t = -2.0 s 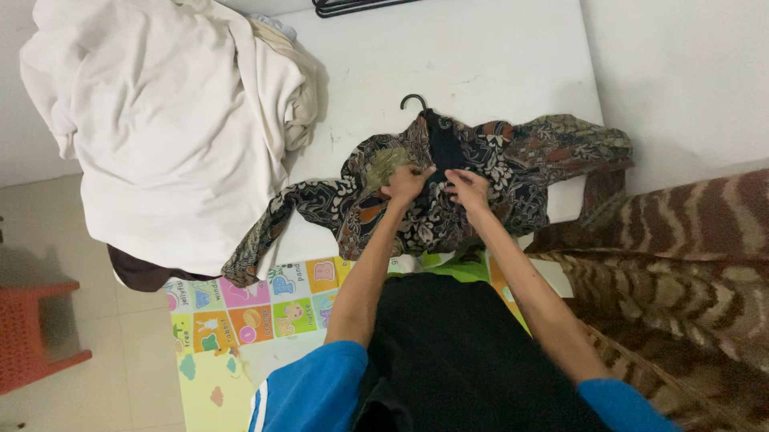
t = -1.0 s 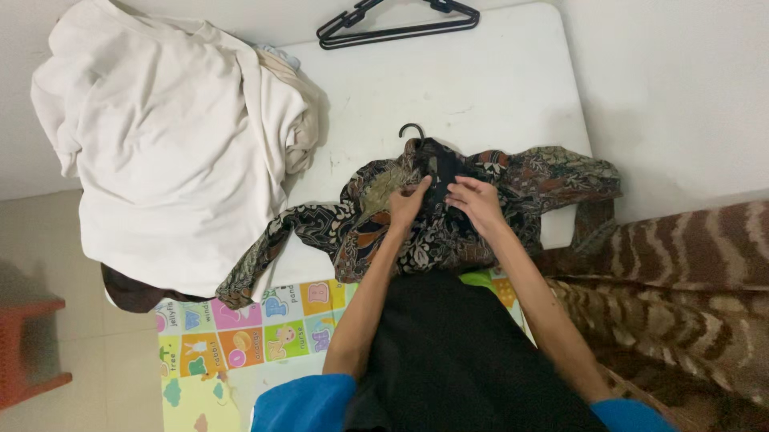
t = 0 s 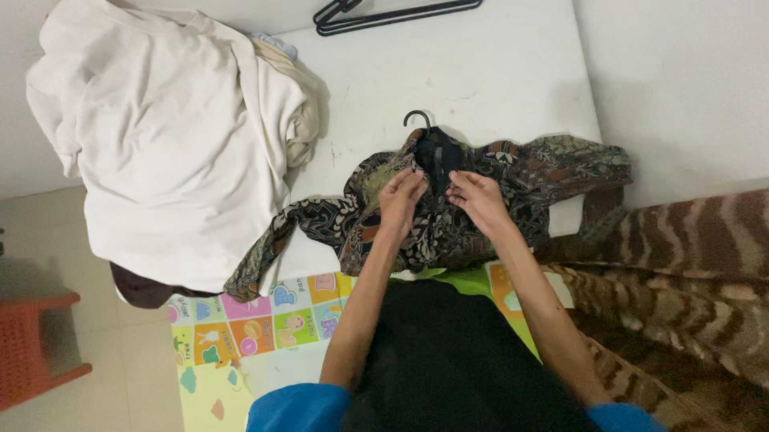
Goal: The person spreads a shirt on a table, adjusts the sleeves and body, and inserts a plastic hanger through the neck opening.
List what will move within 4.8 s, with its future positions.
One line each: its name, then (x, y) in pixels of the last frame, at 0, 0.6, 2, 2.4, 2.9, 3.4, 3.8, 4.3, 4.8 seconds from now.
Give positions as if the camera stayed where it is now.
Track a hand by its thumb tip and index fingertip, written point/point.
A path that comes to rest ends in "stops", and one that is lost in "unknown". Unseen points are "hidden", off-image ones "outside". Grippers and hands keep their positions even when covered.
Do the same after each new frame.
dark patterned batik shirt: (440, 218) (440, 225) (437, 211) (438, 216) (441, 220) (447, 211) (455, 206) (455, 199) (454, 199)
black plastic hanger: (429, 132) (429, 132) (429, 132) (429, 132) (429, 132) (429, 132) (438, 123) stops
left hand: (414, 178)/(413, 171) (427, 179)/(423, 173) (426, 187)/(424, 182) (422, 188)/(422, 183) (422, 183)/(421, 181) (403, 169)/(401, 179) (411, 150)/(432, 133) (411, 125)/(408, 126) (413, 141)/(400, 131)
right hand: (455, 175)/(451, 179) (447, 180)/(447, 184) (442, 188)/(434, 178) (438, 191)/(432, 183) (434, 181)/(435, 184) (468, 180)/(463, 180) (475, 142)/(449, 130) (468, 126)/(469, 127) (465, 140)/(460, 132)

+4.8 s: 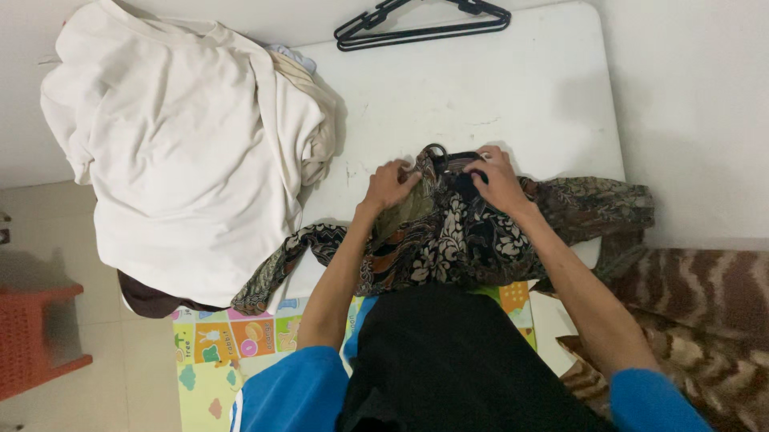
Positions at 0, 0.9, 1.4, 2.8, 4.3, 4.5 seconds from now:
dark patterned batik shirt: (457, 236) (457, 234) (461, 228) (452, 218) (447, 208) (447, 206)
black plastic hanger: (447, 161) (462, 141) (475, 125) (450, 98) (457, 85) (444, 91)
left hand: (419, 176)/(407, 163) (415, 186)/(402, 172) (386, 171)/(368, 179) (421, 137)/(411, 106) (368, 128)/(361, 132) (360, 119)/(357, 123)
right hand: (472, 178)/(467, 170) (468, 154)/(479, 146) (487, 136)/(507, 132) (472, 99)/(471, 92) (473, 98)/(491, 96) (481, 123)/(481, 114)

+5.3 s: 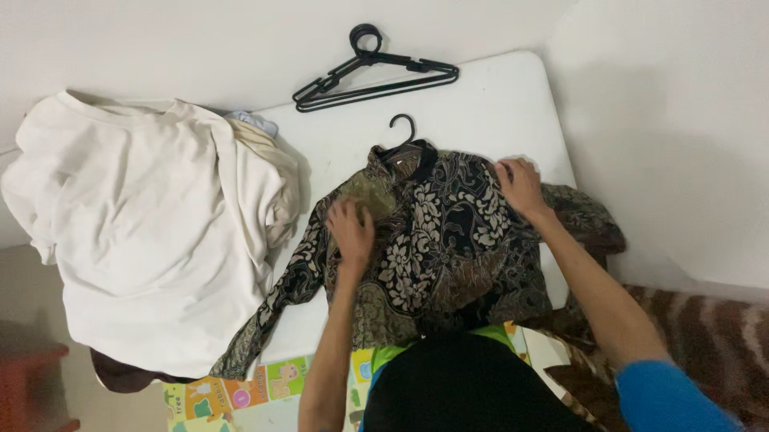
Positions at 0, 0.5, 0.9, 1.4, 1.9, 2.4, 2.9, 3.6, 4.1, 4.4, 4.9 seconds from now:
dark patterned batik shirt: (428, 240) (435, 242) (438, 248) (442, 242) (442, 233) (433, 239) (447, 242) (444, 251) stops
left hand: (365, 209)/(359, 203) (438, 257)/(423, 226) (455, 254)/(441, 227) (496, 240)/(483, 211) (502, 239)/(485, 214) (457, 244)/(453, 230) (337, 276)/(340, 282) (339, 296)/(328, 287) (339, 295)/(334, 296) (346, 308)/(332, 306) (363, 339)/(357, 341)
right hand: (497, 167)/(500, 165) (571, 231)/(592, 212) (571, 212)/(576, 199) (561, 179)/(567, 171) (547, 158)/(549, 158) (483, 229)/(484, 206) (432, 247)/(435, 234) (428, 280)/(426, 266) (474, 282)/(471, 264) (508, 287)/(508, 271) (548, 301)/(569, 300)

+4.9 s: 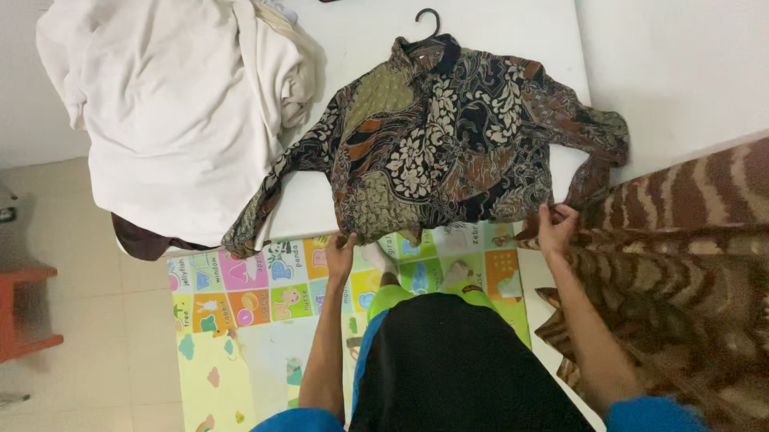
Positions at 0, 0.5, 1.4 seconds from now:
right hand: (542, 198)/(563, 199) (531, 201)/(541, 200) (538, 207)/(554, 203)

